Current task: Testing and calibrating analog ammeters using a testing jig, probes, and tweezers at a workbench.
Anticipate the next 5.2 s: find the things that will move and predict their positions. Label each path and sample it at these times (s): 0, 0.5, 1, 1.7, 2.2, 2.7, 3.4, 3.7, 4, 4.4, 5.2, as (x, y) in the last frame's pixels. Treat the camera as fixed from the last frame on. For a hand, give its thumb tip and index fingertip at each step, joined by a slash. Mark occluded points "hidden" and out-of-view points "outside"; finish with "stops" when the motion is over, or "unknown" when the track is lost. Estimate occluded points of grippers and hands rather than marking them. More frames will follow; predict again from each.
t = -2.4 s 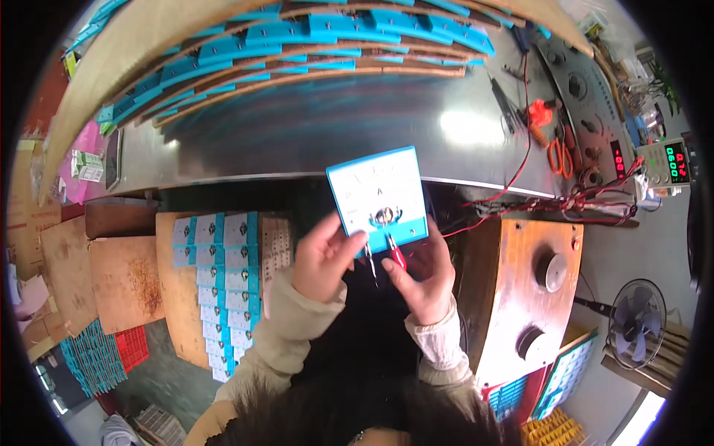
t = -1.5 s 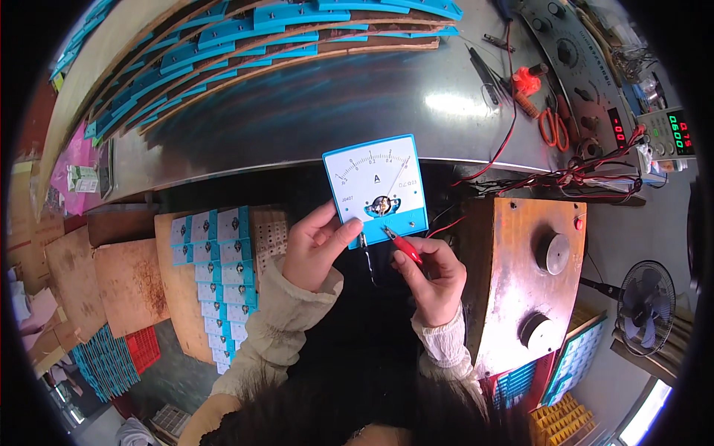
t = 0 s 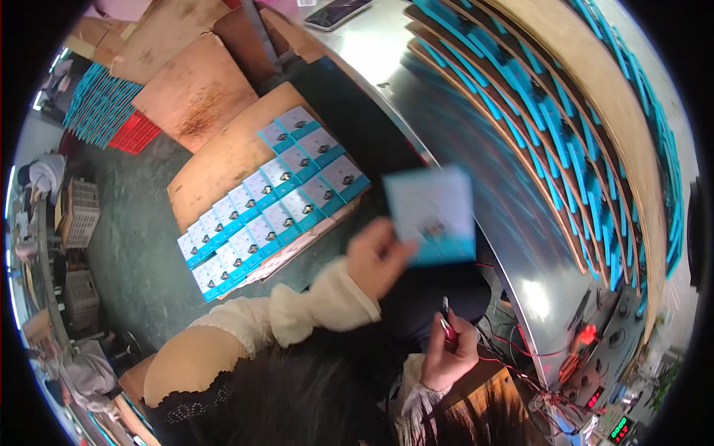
blue and white analog ammeter: (431, 216) (253, 150) (256, 150) stops
blue and white analog ammeter: hidden hidden hidden hidden (521, 171) (509, 288) (508, 308) (505, 306) (506, 316) outside outside
red alligator clip lead: (448, 328) hidden hidden hidden hidden (462, 347) (477, 344) (477, 348) (484, 354) (453, 408) outside
black alligator clip lead: (445, 309) hidden hidden hidden (467, 360) (466, 323) (470, 337) (467, 335) (466, 340) (446, 397) outside
left hand: (411, 244)/(406, 228) (254, 162)/(249, 161) (255, 126)/(246, 110) (650, 222)/(652, 203) (500, 226)/(507, 132) (486, 301)/(498, 259) (489, 313)/(498, 278) (487, 311)/(495, 279) (481, 321)/(494, 291) (451, 344)/(478, 326) (459, 360)/(481, 346)
right hand: (436, 319)/(448, 316) (472, 352)/(479, 348) (466, 348)/(472, 345) (463, 338)/(469, 335) (461, 360)/(465, 363) (452, 332)/(469, 335) (469, 346)/(481, 352) (466, 345)/(483, 353) (458, 338)/(526, 354) (446, 433)/outside (431, 445)/outside

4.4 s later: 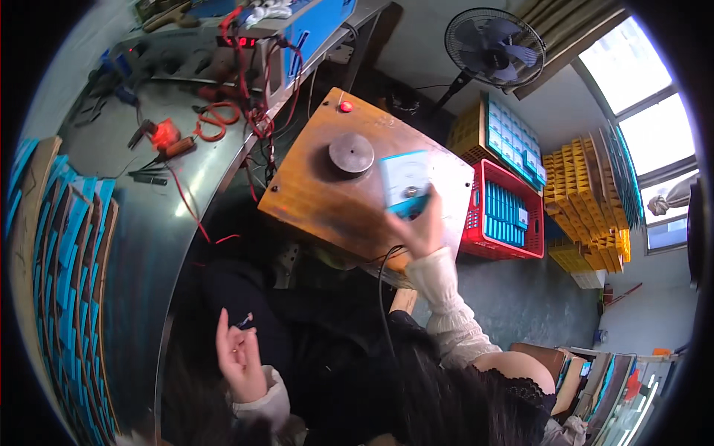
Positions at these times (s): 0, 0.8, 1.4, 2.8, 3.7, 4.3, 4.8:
blue and white analog ammeter: (406, 183) (443, 184) (440, 177) (195, 342) (194, 338) (206, 315) (454, 176)
red alligator clip lead: (321, 280) (437, 209) hidden (238, 349) (238, 343) hidden hidden
black alligator clip lead: (314, 293) (427, 208) hidden (231, 374) (232, 367) hidden hidden
left hand: (251, 335)/(222, 310) (258, 324)/(237, 296) (252, 326)/(231, 299) (210, 372)/(187, 356) (204, 366)/(183, 348) (223, 347)/(206, 328) (273, 322)/(243, 292)
right hand: (384, 212)/(424, 185) (416, 200)/(461, 189) (415, 196)/(464, 181) (240, 363)/(224, 328) (243, 351)/(238, 338) (236, 354)/(212, 274) (433, 194)/(480, 172)

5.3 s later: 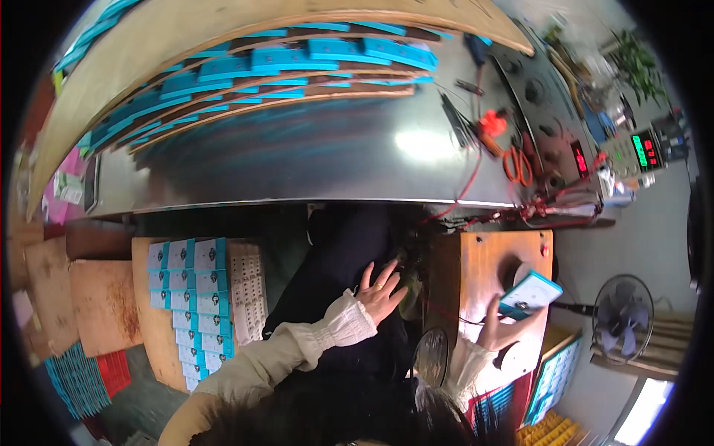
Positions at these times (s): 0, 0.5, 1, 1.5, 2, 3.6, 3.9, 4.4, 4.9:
blue and white analog ammeter: (160, 299) (160, 299) (160, 299) (160, 299) (160, 299) (160, 299) (160, 299) (160, 299) (141, 301)
blue and white analog ammeter: (529, 295) (346, 237) (340, 235) (340, 234) (339, 234) (166, 321) (169, 321) (166, 322) (164, 324)
red alligator clip lead: hidden (355, 275) (358, 282) (362, 285) (362, 284) (421, 263) (407, 269) (308, 273) (308, 273)
left hand: (380, 310)/(407, 286) (320, 266)/(311, 231) (317, 259)/(308, 223) (321, 260)/(315, 225) (321, 263)/(315, 229) (172, 329)/(174, 329) (186, 330)/(181, 336) (156, 316)/(150, 318) (135, 306)/(132, 309)
right hand: (497, 295)/(546, 301) (313, 284)/(388, 224) (352, 291)/(358, 282) (357, 291)/(367, 281) (357, 292)/(369, 282) (400, 266)/(406, 258) (382, 273)/(387, 265) (339, 262)/(340, 245) (453, 125)/(460, 121)

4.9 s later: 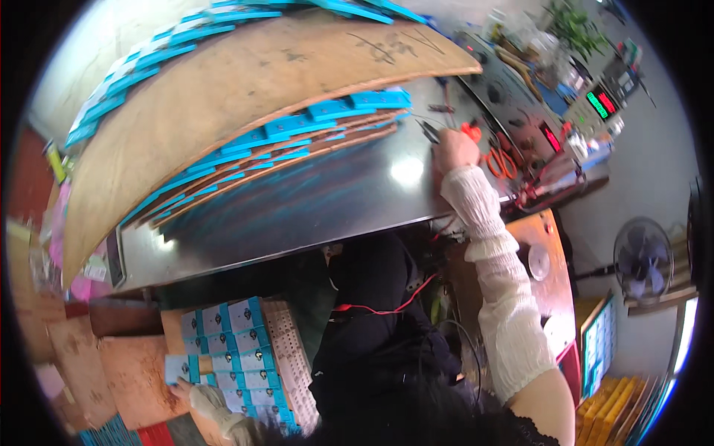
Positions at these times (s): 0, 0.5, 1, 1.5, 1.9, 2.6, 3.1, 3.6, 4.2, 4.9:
blue and white analog ammeter: (182, 369) (142, 280) (228, 83) (257, 81) (301, 82) (385, 100) (395, 114) (381, 119) (398, 135) (389, 143)
black metal tweezers: hidden hidden (439, 137) (447, 169) (535, 180) (551, 188) (546, 151) (493, 129) (523, 202) (561, 222)
left hand: (176, 375)/(173, 378) (106, 327)/(84, 284) (183, 50)/(170, 48) (180, 82)/(176, 52) (227, 67)/(246, 49) (364, 81)/(344, 36) (382, 98)/(362, 56) (359, 103)/(347, 74) (387, 124)/(368, 84) (388, 135)/(367, 109)
right hand: (436, 146)/(441, 140) (439, 147)/(443, 143) (430, 168)/(424, 166) (449, 172)/(446, 160) (525, 164)/(523, 141) (522, 188)/(558, 183) (576, 173)/(571, 149) (522, 139)/(509, 131) (519, 202)/(536, 197) (568, 230)/(570, 215)

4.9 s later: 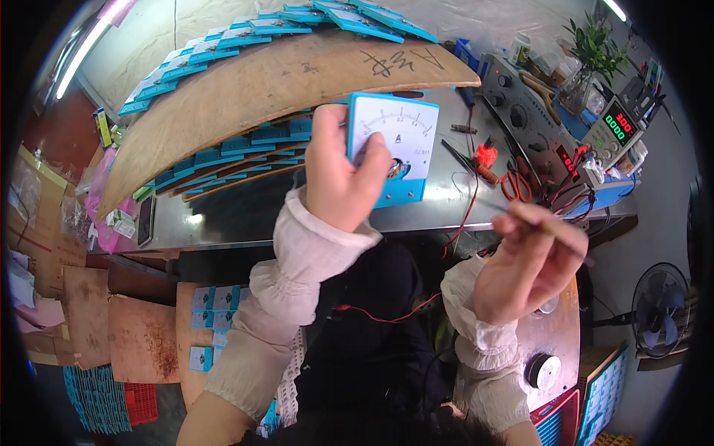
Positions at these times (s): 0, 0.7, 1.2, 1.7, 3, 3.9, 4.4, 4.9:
blue and white analog ammeter: (394, 151) (404, 182) (401, 185) (401, 187) (397, 182) (394, 184) (394, 187) (356, 172)
black metal tweezers: (535, 225) (481, 188) (481, 200) (479, 204) (472, 189) (463, 192) (460, 194) (430, 154)
left hand: (378, 137)/(362, 115) (381, 162)/(375, 137) (381, 163)/(378, 142) (380, 163)/(378, 145) (370, 159)/(367, 144) (399, 172)/(370, 140) (403, 173)/(381, 142) (347, 187)/(329, 152)
right hand: (544, 234)/(549, 220) (488, 191)/(487, 181) (470, 205)/(484, 187) (461, 209)/(478, 191) (485, 191)/(474, 186) (474, 193)/(462, 191) (470, 195)/(461, 195) (436, 196)/(420, 192)

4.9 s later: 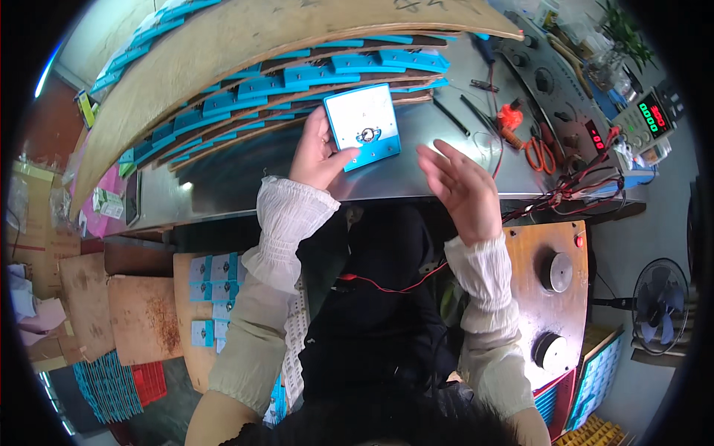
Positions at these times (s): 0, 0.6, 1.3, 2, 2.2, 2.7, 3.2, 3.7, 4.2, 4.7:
blue and white analog ammeter: (364, 127) (371, 132) (389, 235) (384, 239) (383, 239) (375, 236) (332, 215) (335, 217) (359, 217) (379, 220)
red alligator clip lead: (348, 277) (384, 264) (433, 246) (432, 247) (430, 248) (425, 242) hidden hidden hidden hidden
slim dark tweezers: (479, 115) (479, 115) (479, 115) (479, 115) (479, 115) (479, 115) (467, 107) (489, 122) (452, 138) (452, 147)
left hand: (353, 144)/(332, 105) (360, 160)/(345, 118) (381, 261)/(367, 235) (386, 260)/(365, 243) (385, 261)/(365, 245) (372, 264)/(354, 242) (318, 240)/(305, 215) (317, 243)/(314, 221) (338, 237)/(338, 215) (355, 238)/(355, 213)
right hand: (459, 159)/(439, 152) (347, 299)/(343, 283) (422, 249)/(417, 256) (417, 254)/(413, 259) (416, 255)/(412, 258) (406, 251)/(405, 253) (473, 111)/(475, 110) (496, 108)/(500, 106) (469, 165)/(485, 121) (452, 148)/(459, 143)

